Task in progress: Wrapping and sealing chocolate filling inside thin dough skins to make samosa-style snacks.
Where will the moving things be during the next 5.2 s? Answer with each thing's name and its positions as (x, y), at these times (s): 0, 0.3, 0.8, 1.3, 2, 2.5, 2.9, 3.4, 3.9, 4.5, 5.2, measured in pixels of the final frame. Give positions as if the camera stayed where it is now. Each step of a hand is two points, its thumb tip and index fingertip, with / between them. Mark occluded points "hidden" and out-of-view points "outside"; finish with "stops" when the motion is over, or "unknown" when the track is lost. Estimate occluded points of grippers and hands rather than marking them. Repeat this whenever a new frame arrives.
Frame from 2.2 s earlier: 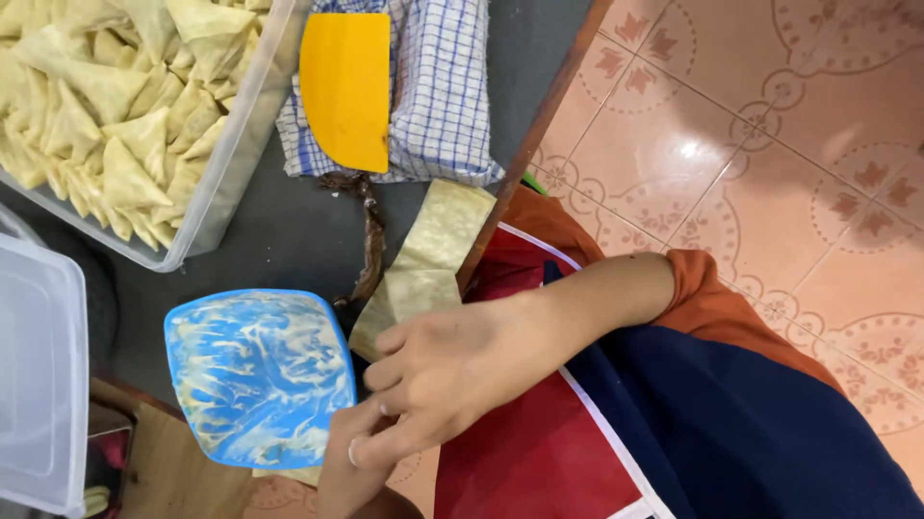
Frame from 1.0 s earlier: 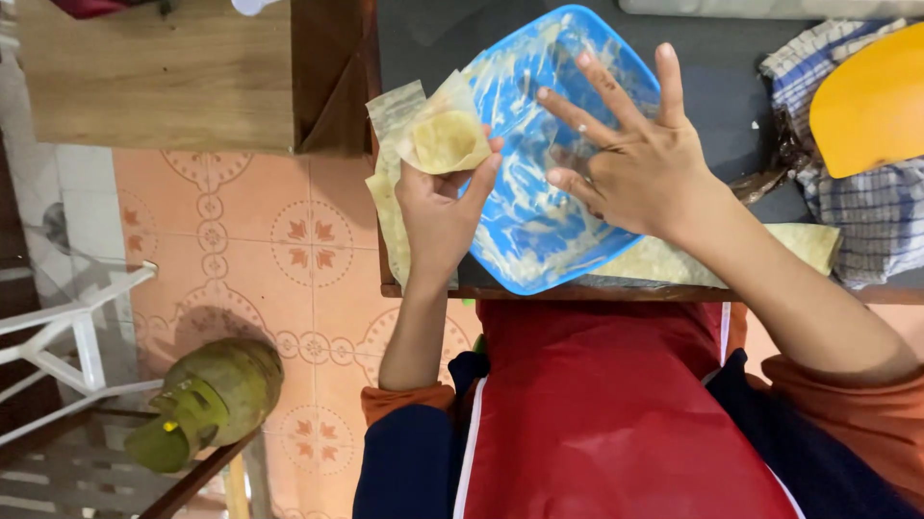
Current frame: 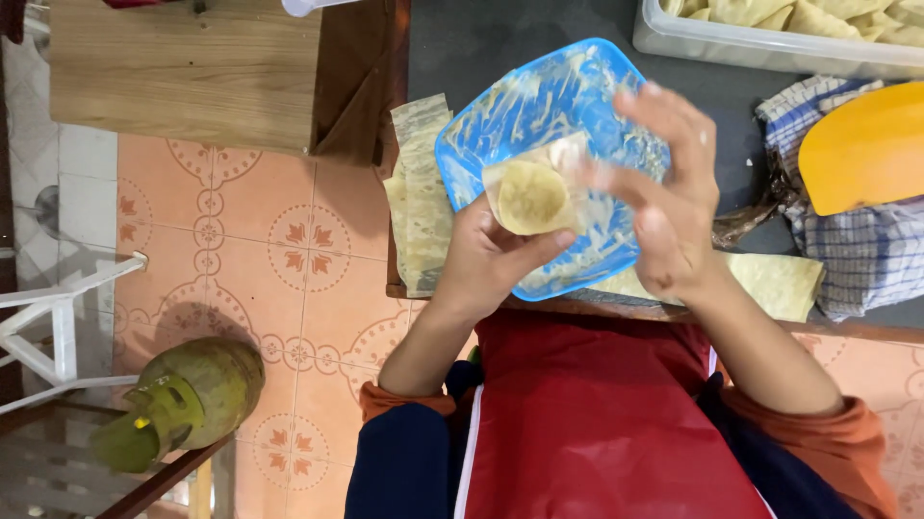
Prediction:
folded dough skin cone: (533, 189) (531, 181) (552, 194) (529, 178) (533, 185) (558, 167) (649, 263) (655, 280) (571, 203) (596, 224) (636, 248)
plastic piping bag of chocolate: (748, 216) (748, 216) (748, 216) (748, 216) (748, 216) (748, 216) (748, 216) (748, 216) (748, 216) (758, 333) (749, 427)
left hand: (564, 238)/(554, 188) (560, 230)/(550, 174) (583, 237)/(580, 186) (567, 226)/(558, 174) (568, 217)/(562, 177) (595, 209)/(580, 166) (647, 302)/(656, 250) (635, 325)/(651, 277) (593, 246)/(598, 222) (618, 268)/(629, 246) (618, 293)/(633, 283)
right hand: (645, 212)/(582, 164) (638, 222)/(578, 178) (636, 192)/(620, 146) (626, 238)/(638, 169) (652, 266)/(687, 196) (652, 293)/(669, 287) (680, 292)/(701, 220) (675, 282)/(713, 225) (783, 253)/(868, 220) (770, 313)/(856, 287) (771, 411)/(873, 454)

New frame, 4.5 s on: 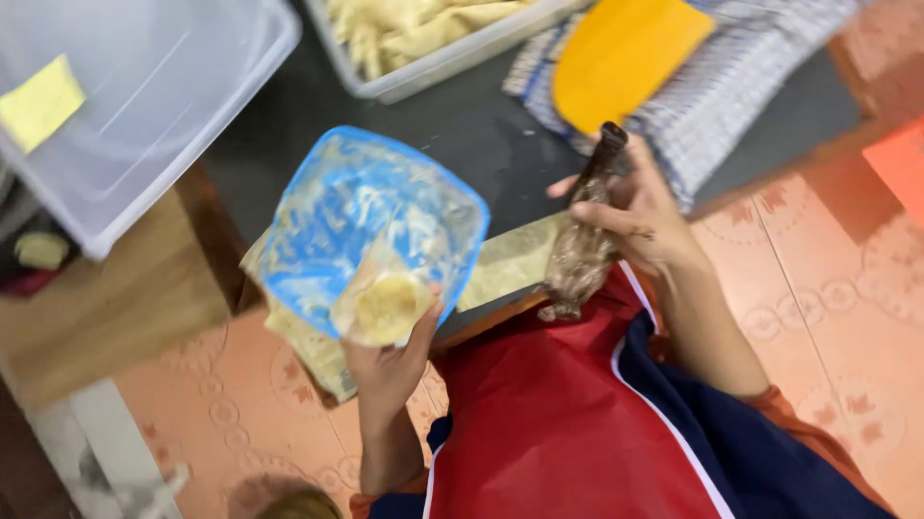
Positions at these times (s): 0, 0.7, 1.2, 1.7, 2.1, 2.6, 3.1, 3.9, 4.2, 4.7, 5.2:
folded dough skin cone: (384, 300) (411, 263) (502, 283) (432, 301) (506, 221) (508, 262) (505, 259) (487, 241) (504, 249) (503, 237) (476, 174)
plastic piping bag of chocolate: (589, 223) (651, 296) (638, 300) (598, 243) (590, 162) (583, 159) (579, 161) (602, 166) (571, 141) (586, 128) (638, 129)
left hand: (434, 304)/(421, 287) (477, 303)/(475, 287) (557, 325)/(543, 279) (503, 325)/(501, 303) (548, 192)/(538, 177) (516, 213)/(510, 202) (492, 231)/(494, 223) (526, 210)/(540, 209) (527, 199)/(545, 202) (546, 220)/(536, 190) (520, 190)/(500, 164)
right hand: (576, 206)/(600, 134) (653, 265)/(717, 236) (664, 311)/(702, 219) (603, 263)/(665, 196) (593, 198)/(644, 153) (594, 160)/(675, 97) (601, 144)/(652, 77) (660, 137)/(707, 88) (588, 171)/(621, 90) (570, 156)/(622, 80) (624, 160)/(672, 87)

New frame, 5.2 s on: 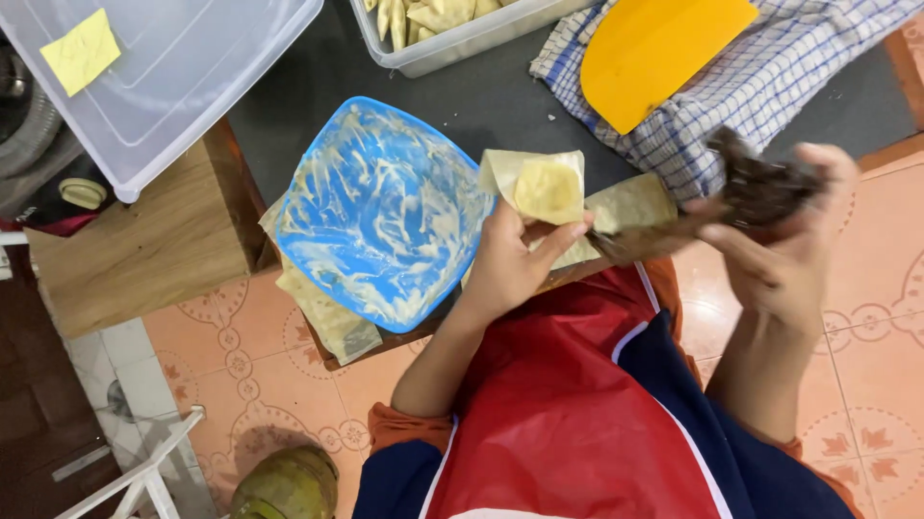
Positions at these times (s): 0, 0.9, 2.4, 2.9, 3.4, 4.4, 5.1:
folded dough skin cone: (537, 187) (536, 171) (507, 179) stops
plastic piping bag of chocolate: (736, 199) (765, 239) (578, 269) (572, 250) (581, 231) (522, 257) (493, 292)
flat dough skin strip: (606, 213) (606, 213) (606, 213) (606, 213) (606, 213) (606, 213) (577, 244)
left hand: (577, 228)/(565, 192) (520, 218)/(499, 181) (554, 266)/(549, 257) (529, 244)/(538, 228) (543, 243)/(542, 226) (512, 281)/(507, 257) (479, 298)/(475, 278)
right hand: (706, 227)/(797, 164) (739, 267)/(814, 207) (608, 279)/(654, 160) (605, 222)/(659, 149) (623, 225)/(696, 159) (623, 227)/(666, 177) (646, 251)/(618, 212)

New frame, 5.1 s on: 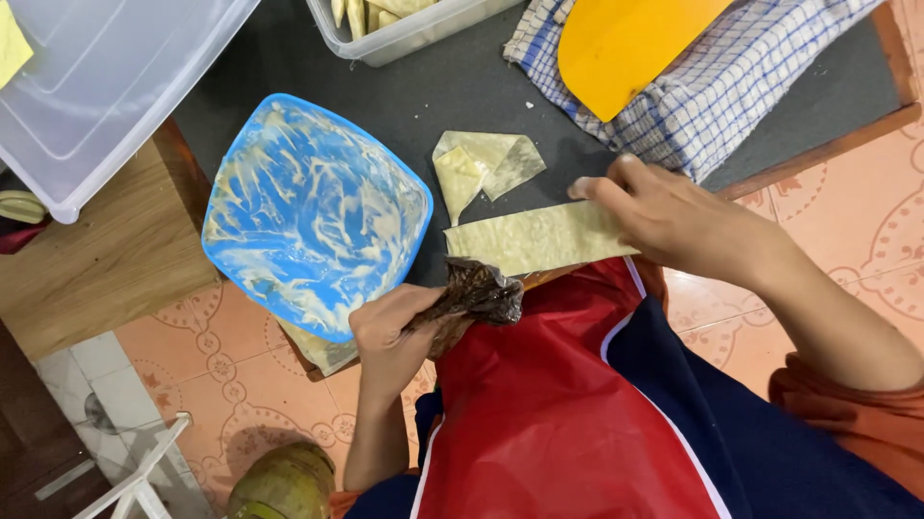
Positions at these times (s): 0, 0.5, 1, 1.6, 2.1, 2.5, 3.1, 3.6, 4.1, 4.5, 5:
plastic piping bag of chocolate: (465, 298) (505, 277) (606, 196) (580, 206) (577, 201) (596, 193) (606, 202) (617, 193) (584, 190) (612, 199) (621, 191)
flat dough skin strip: (546, 238) (661, 148) (822, 23) stops
yellow plastic dough scraper: (635, 40) (635, 40) (635, 40) (635, 40) (635, 40) (635, 40) (635, 40) (635, 40) (635, 41) (723, 49) (615, 256)
left hand: (452, 307)/(444, 287) (499, 289)/(488, 268) (591, 202)/(590, 182) (589, 227)/(568, 195) (595, 219)/(569, 199) (604, 215)/(576, 197) (586, 231)/(570, 219) (600, 242)/(578, 211) (569, 239)/(543, 197) (577, 272)/(580, 232) (589, 280)/(574, 230)

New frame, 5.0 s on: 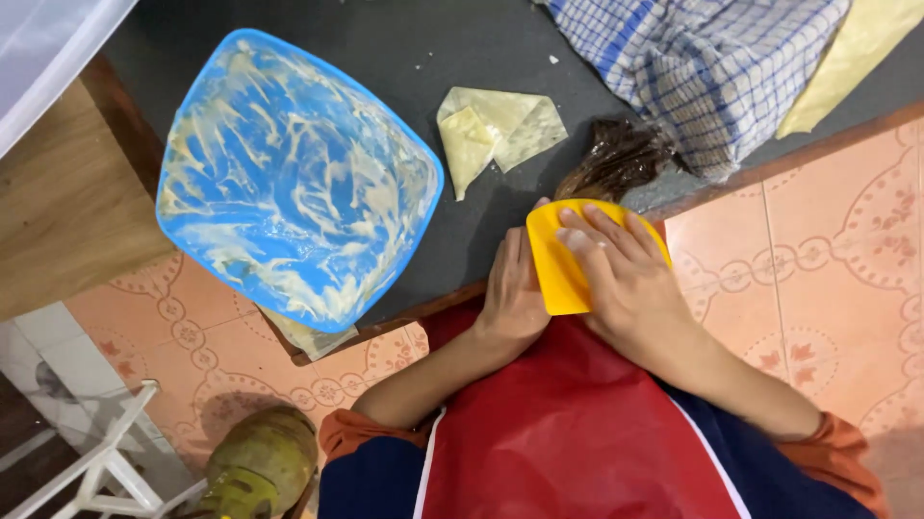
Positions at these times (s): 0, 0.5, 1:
plastic piping bag of chocolate: (609, 166) (586, 169) (584, 146)
yellow plastic dough scraper: (595, 255) (592, 251) (590, 211)
left hand: (565, 262)/(553, 208) (580, 285)/(584, 255) (574, 291)/(569, 287)
right hand: (583, 295)/(568, 229) (578, 267)/(564, 224) (574, 221)/(573, 184)

